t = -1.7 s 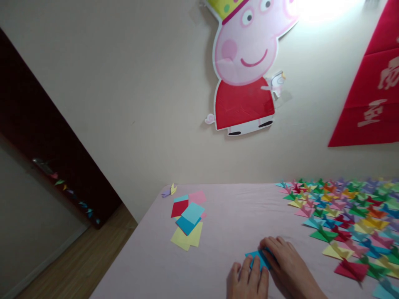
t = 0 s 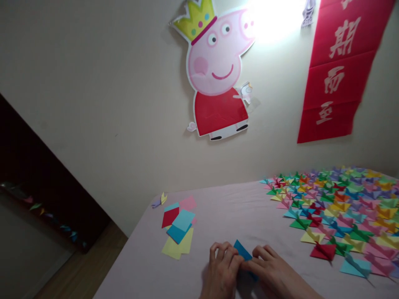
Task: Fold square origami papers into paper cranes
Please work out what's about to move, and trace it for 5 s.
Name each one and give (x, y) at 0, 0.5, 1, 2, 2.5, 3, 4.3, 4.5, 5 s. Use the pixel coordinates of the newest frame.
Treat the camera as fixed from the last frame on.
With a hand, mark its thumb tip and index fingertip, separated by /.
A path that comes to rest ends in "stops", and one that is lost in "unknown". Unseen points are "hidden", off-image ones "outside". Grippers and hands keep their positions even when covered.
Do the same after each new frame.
blue origami paper: (245, 257) (251, 266) (253, 255) (254, 253) (253, 253) (253, 253) (246, 248) (246, 249) (246, 233)
left hand: (239, 263)/(243, 261) (230, 272)/(241, 270) (248, 267)/(250, 266) (268, 291)/(254, 260) outside/(254, 259) outside/(255, 259) (252, 268)/(238, 258) (251, 267)/(237, 259) (249, 239)/(239, 216)
right hand: (260, 278)/(243, 274) (259, 264)/(253, 271) (262, 258)/(264, 264) (258, 242)/(259, 248) (257, 241)/(258, 248) (258, 241)/(258, 248) (271, 255)/(257, 238) (260, 250)/(252, 234) (251, 231)/(252, 231)

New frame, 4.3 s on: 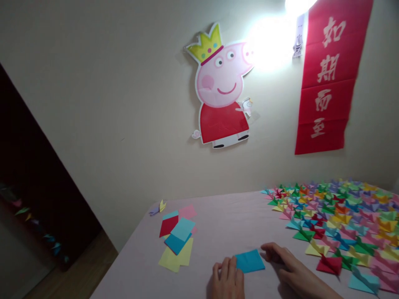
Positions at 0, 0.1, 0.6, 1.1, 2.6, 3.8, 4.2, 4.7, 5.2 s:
blue origami paper: (249, 262) (249, 262) (249, 243) (238, 234) (245, 233) (244, 225) (247, 227) (248, 229) (247, 231)
left hand: (257, 285)/(240, 273) (255, 284)/(240, 274) (253, 251)/(241, 225) (234, 221)/(229, 225) (241, 228)/(241, 231) (245, 228)/(245, 235) (241, 230)/(243, 234) stops
right hand: (277, 269)/(261, 250) (265, 263)/(255, 246) (255, 240)/(256, 241) (247, 235)/(242, 225) (247, 232)/(248, 236) (251, 230)/(254, 234) (250, 233)/(247, 225) (248, 232)/(247, 230) (248, 231)/(247, 232)

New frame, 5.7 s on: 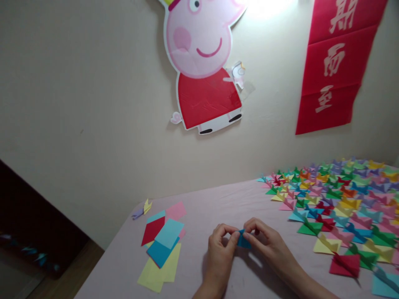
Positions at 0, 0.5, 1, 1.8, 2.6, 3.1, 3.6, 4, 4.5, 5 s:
blue origami paper: (244, 238) (241, 231) (244, 235) (246, 236) (248, 235) (249, 239) (243, 243) (244, 257) stops
left hand: (237, 233)/(238, 236) (246, 238)/(241, 235) (246, 237)/(245, 242) (247, 238)/(242, 247) (246, 239)/(247, 247) (247, 241)/(244, 249) (234, 241)/(234, 249) (232, 276)/(246, 261) (231, 276)/(246, 256) (239, 292)/(245, 265)
right hand: (244, 233)/(247, 238) (244, 231)/(247, 236) (244, 230)/(246, 236) (247, 226)/(254, 239) (247, 227)/(250, 236) (246, 228)/(249, 234) (244, 233)/(244, 233) (253, 245)/(248, 247) (252, 261)/(248, 268) (250, 260)/(249, 270)

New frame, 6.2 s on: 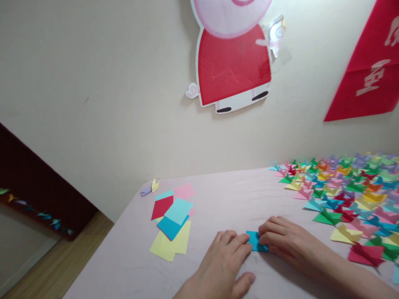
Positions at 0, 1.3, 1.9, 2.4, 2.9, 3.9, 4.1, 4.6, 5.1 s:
blue origami paper: (257, 242) (256, 244) (255, 243) (256, 244) (258, 244) (259, 248) (258, 250) stops
left hand: (256, 282)/(257, 252) (257, 287)/(258, 255) (260, 283)/(259, 255) (261, 282)/(260, 255) (261, 281)/(257, 254) (256, 261)/(262, 250) (258, 265)/(259, 253) (254, 264)/(257, 257) (246, 250)/(251, 254)
right hand: (266, 243)/(261, 251) (259, 239)/(263, 247) (259, 237)/(260, 244) (261, 237)/(260, 242) (263, 238)/(255, 233) (273, 252)/(260, 250) (273, 252)/(261, 251) (271, 249)/(262, 256) (263, 249)/(263, 256)

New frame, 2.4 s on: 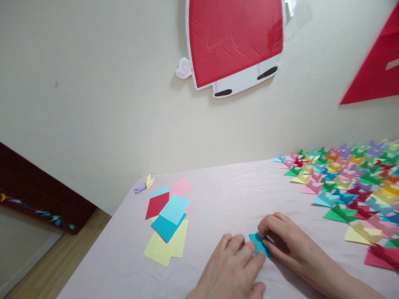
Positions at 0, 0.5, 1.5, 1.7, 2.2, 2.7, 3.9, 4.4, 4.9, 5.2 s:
blue origami paper: (260, 245) (262, 245) (263, 251) stops
left hand: (266, 289)/(264, 257) (265, 288)/(261, 257) (260, 265)/(267, 254) (262, 270)/(264, 256) (258, 268)/(261, 262) (248, 252)/(254, 258) (248, 249)/(253, 253) (248, 248)/(253, 253) (248, 250)/(253, 253) (245, 248)/(252, 251)
right hand: (265, 238)/(265, 243) (267, 239)/(259, 234) (278, 254)/(264, 252) (279, 255)/(266, 254) (277, 251)/(266, 259) (268, 251)/(268, 259) (276, 252)/(268, 256) (277, 256)/(268, 257) (272, 253)/(265, 255) (284, 256)/(266, 254)

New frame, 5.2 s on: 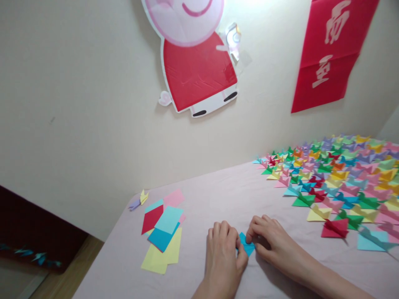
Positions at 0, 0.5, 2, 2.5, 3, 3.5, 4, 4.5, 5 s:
blue origami paper: (246, 244) (241, 243) (242, 245) (241, 241) (251, 236) (257, 244) stops
left hand: (233, 245)/(239, 246) (239, 248)/(243, 245) (238, 251)/(242, 249) (235, 239)/(237, 245) (237, 246)/(246, 231) (253, 276)/(260, 258) (260, 273)/(259, 259) (257, 270)/(260, 253) (257, 269)/(259, 251)
right hand: (263, 244)/(249, 246) (252, 245)/(247, 246) (247, 243)/(252, 251) (249, 240)/(253, 247) (261, 233)/(255, 241) (265, 247)/(265, 256) (262, 239)/(265, 246) (261, 239)/(265, 245) (265, 242)/(262, 242)

